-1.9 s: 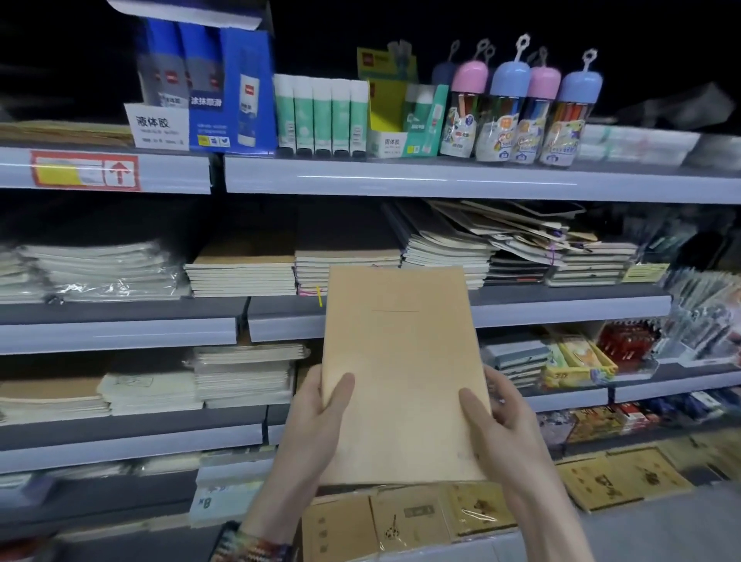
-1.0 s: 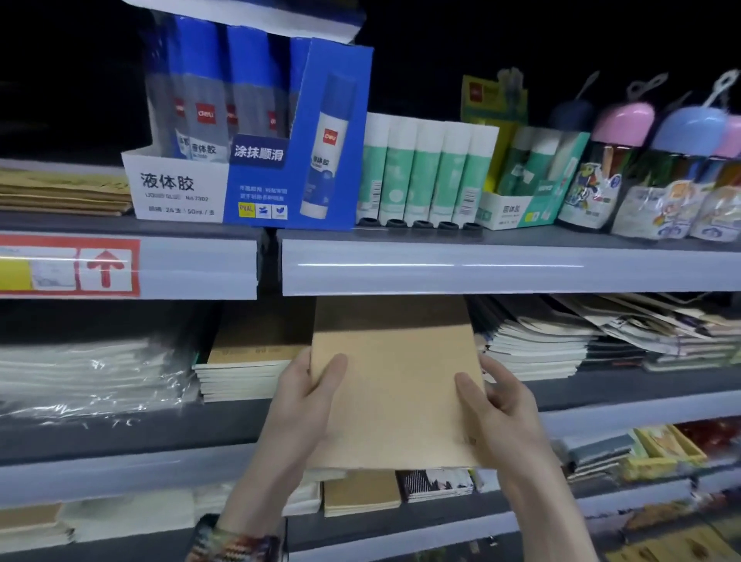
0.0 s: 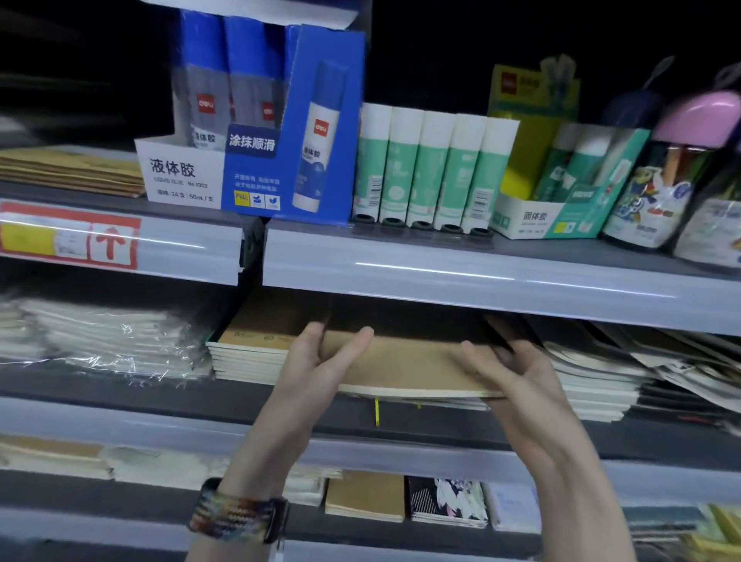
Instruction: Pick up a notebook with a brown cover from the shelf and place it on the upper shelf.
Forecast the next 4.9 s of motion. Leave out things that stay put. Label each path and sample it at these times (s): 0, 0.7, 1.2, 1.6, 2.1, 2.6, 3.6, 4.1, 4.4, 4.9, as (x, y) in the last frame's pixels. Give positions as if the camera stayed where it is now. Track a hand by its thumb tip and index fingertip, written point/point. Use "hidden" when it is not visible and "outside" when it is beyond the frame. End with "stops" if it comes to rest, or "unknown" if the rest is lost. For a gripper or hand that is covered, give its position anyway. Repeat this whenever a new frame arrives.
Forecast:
brown kraft-cover notebook: (411, 348) (418, 332) (422, 326) stops
left hand: (373, 337)/(365, 332) (387, 368)/(359, 331) (385, 355)/(363, 339) (390, 353)/(357, 339) (359, 368)/(342, 331) (369, 388)/(349, 346) (368, 382)/(355, 351) (361, 388)/(359, 352) (369, 379)/(356, 340) (388, 365)/(370, 328)
right hand: (452, 351)/(470, 322) (463, 377)/(489, 325) (469, 368)/(489, 333) (507, 383)/(515, 346) (495, 398)/(511, 355) (506, 405)/(512, 368) (510, 408)/(504, 377) (505, 404)/(501, 376) (510, 403)/(509, 368) (530, 407)/(530, 377)

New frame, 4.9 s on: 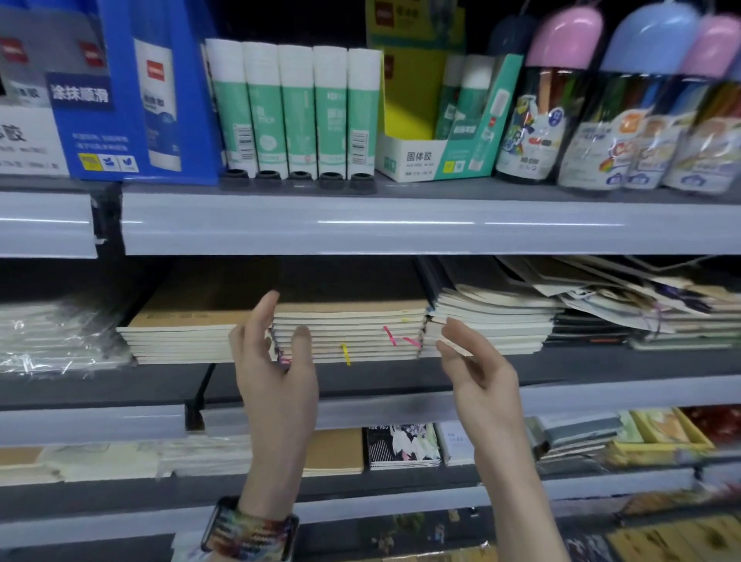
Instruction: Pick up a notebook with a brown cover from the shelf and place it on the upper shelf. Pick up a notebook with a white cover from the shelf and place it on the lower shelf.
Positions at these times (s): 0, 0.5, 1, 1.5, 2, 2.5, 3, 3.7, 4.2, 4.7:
left hand: (299, 325)/(277, 291) (435, 338)/(430, 301) (524, 331)/(522, 296) (538, 286)/(515, 276) (576, 261)/(572, 283) (629, 252)/(639, 283) (644, 264)/(680, 289) (655, 253)/(665, 291) unknown
right hand: (444, 348)/(444, 320) (572, 367)/(571, 335) (693, 379)/(703, 348) (722, 349)/(736, 319) outside (732, 266)/outside (719, 269)/(713, 279) (716, 251)/(713, 288) unknown

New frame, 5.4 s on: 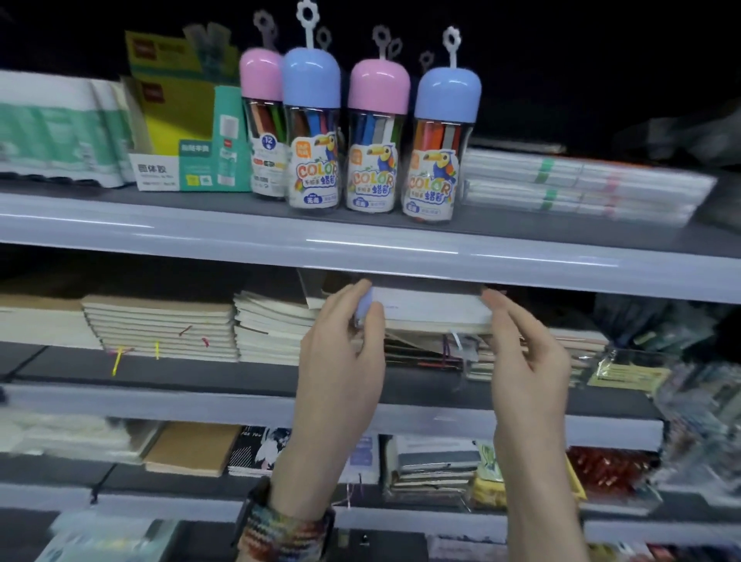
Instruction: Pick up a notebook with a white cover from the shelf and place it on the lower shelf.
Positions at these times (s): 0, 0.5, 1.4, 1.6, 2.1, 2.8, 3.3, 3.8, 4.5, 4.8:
white notebook with lavender spine: (426, 300) (405, 353) (292, 502) (265, 530) outside outside (296, 494) (327, 456) (340, 457) (339, 457)
left hand: (376, 305)/(375, 277) (346, 346)/(356, 320) (202, 469)/(225, 455) (172, 502)/(201, 474) outside/(145, 529) outside/(198, 545) (256, 487)/(258, 477) (290, 468)/(292, 453) (307, 455)/(309, 450) (296, 479)/(303, 468)
right hand: (497, 309)/(483, 287) (465, 368)/(455, 347) (381, 516)/(366, 480) (357, 544)/(343, 507) outside/(287, 547) outside/(300, 561) (324, 527)/(331, 503) (357, 455)/(366, 441) (367, 451)/(378, 440) (360, 474)/(372, 447)

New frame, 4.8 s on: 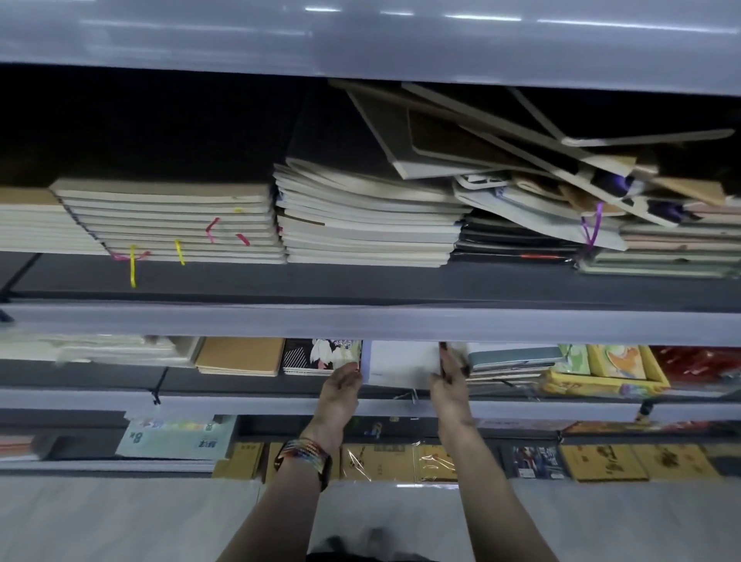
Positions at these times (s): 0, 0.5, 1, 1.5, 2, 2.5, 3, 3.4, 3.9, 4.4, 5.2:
left hand: (360, 380)/(364, 368) (363, 398)/(354, 362) (378, 393)/(370, 356) (371, 363)/(368, 354) (368, 365)/(362, 357) (365, 363)/(358, 359) (356, 377)/(355, 372) (364, 379)/(361, 363) (358, 378)/(356, 377) (361, 382)/(368, 369) (363, 344)/(362, 350)
right hand: (427, 372)/(437, 345) (405, 390)/(430, 353) (411, 383)/(431, 349) (414, 370)/(431, 358) (421, 369)/(428, 356) (423, 369)/(430, 362) (430, 384)/(434, 360) (433, 386)/(434, 364) (435, 392)/(430, 373) (432, 392)/(432, 361) (440, 356)/(445, 351)

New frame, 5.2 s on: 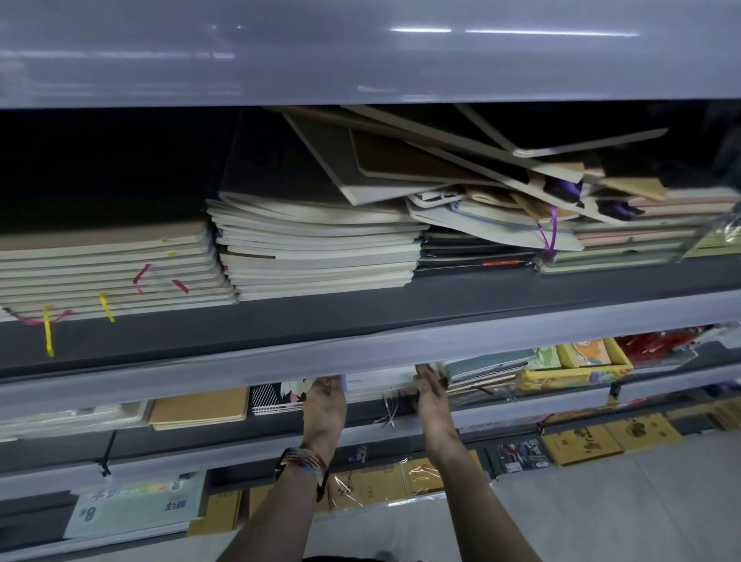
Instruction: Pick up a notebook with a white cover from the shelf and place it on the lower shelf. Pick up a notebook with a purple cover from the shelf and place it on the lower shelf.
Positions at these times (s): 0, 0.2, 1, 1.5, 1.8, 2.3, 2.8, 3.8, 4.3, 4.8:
purple anime-cover notebook: (573, 127) (573, 127) (573, 127) (573, 127) (573, 127) (573, 127) (573, 127) (573, 127) (573, 127) (586, 149)
left hand: (336, 371)/(335, 376) (336, 367)/(348, 379) (340, 372)/(345, 377) (347, 356)/(338, 346) (359, 366)/(355, 360) (416, 382)/(414, 364) (446, 410)/(430, 372) (454, 192)/(424, 134) (474, 113)/(449, 174) (532, 109)/(491, 174)
right hand: (417, 372)/(421, 365) (414, 369)/(420, 364) (407, 375)/(418, 370) (437, 370)/(445, 358) (471, 372)/(477, 351) (559, 387)/(561, 355) (660, 418)/(651, 378) outside (673, 146)/(671, 149) (674, 142)/(665, 147)

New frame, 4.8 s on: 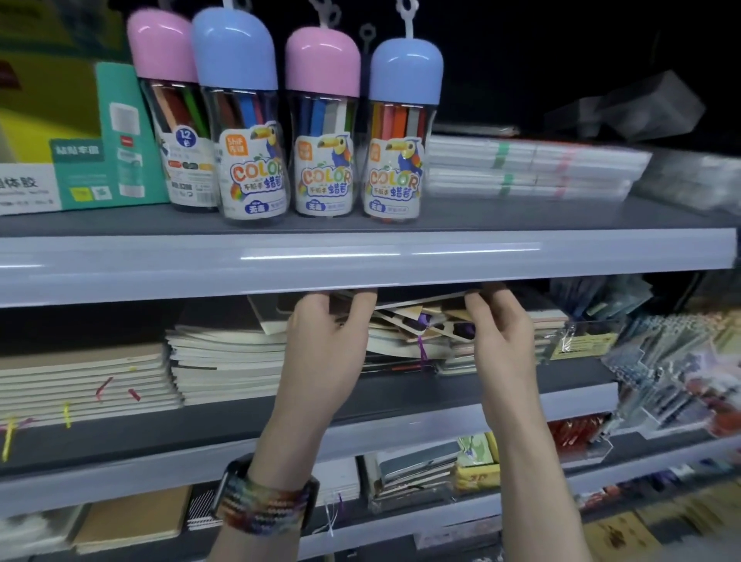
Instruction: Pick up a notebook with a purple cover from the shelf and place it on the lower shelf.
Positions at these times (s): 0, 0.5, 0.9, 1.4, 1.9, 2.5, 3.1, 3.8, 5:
purple anime-cover notebook: (421, 297) (422, 310) (430, 336) (445, 409) (477, 506) outside (365, 550) (270, 458) outside
left hand: (369, 282)/(358, 314) (369, 340)/(361, 292) (386, 383)/(360, 319) (407, 409)/(416, 387) (442, 487)/(450, 471) outside/(447, 547) (330, 552)/(302, 510) (192, 460)/(182, 437) (150, 560)/(152, 551)
right hand: (470, 294)/(460, 299) (502, 339)/(500, 306) (506, 388)/(513, 345) (499, 423)/(492, 396) (528, 477)/(530, 431) outside/(490, 475) (438, 486)/(441, 478) (336, 494)/(358, 467) outside

